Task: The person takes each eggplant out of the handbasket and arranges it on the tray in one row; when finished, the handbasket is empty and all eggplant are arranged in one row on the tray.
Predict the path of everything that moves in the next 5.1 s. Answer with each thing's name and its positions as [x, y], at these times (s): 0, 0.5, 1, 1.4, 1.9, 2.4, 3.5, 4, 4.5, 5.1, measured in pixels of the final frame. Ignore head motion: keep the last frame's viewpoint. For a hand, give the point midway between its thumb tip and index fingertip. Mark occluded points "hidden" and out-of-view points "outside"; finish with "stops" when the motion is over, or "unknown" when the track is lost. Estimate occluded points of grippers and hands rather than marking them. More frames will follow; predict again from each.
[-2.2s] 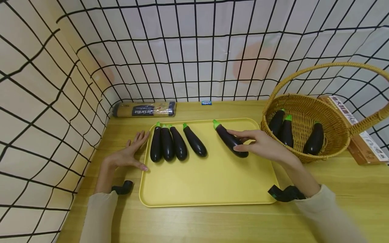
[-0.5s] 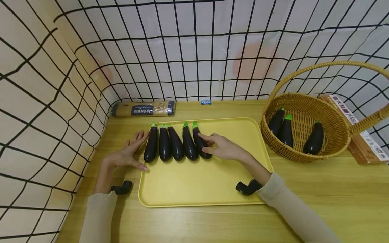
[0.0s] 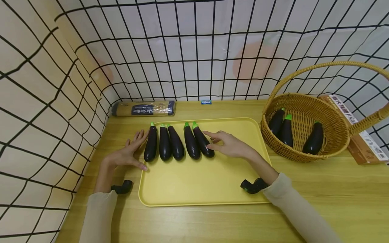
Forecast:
dark purple eggplant: [314, 140] [314, 140] [314, 140] [314, 139] [311, 139] [307, 136] [302, 125] [273, 141] [225, 139] [210, 140]
right hand: [208, 138] [249, 125] [294, 121] [316, 122] [315, 128] [308, 129] [303, 119] [277, 134] [225, 134] [210, 135]

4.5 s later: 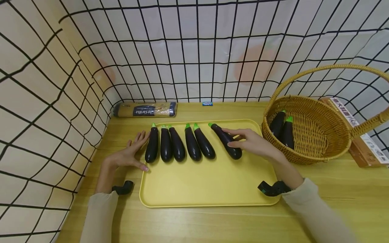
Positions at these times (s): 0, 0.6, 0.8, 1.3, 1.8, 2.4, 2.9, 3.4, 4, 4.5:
dark purple eggplant: [226, 141] [211, 141] stops
dark purple eggplant: [288, 134] [288, 134] [288, 134] [288, 134] [288, 134] [289, 134] [288, 133] [289, 134] [297, 129] [289, 142]
right hand: [227, 136] [211, 136] [213, 137] [212, 137] [236, 127] [289, 124] [287, 128] [289, 129] [296, 122] [287, 134]

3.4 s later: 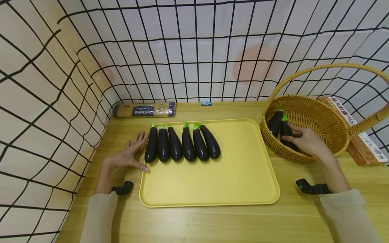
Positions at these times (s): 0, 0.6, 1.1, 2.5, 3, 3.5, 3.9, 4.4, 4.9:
dark purple eggplant: [288, 132] [295, 128] [286, 140] [225, 141] [232, 136] stops
dark purple eggplant: [275, 124] [275, 124] [275, 124] [275, 124] [275, 124] [277, 123] [278, 124] [287, 128] [288, 129]
right hand: [287, 128] [295, 121] [285, 133] [225, 135] [271, 114] [280, 116] [281, 119] [290, 122] [289, 122]

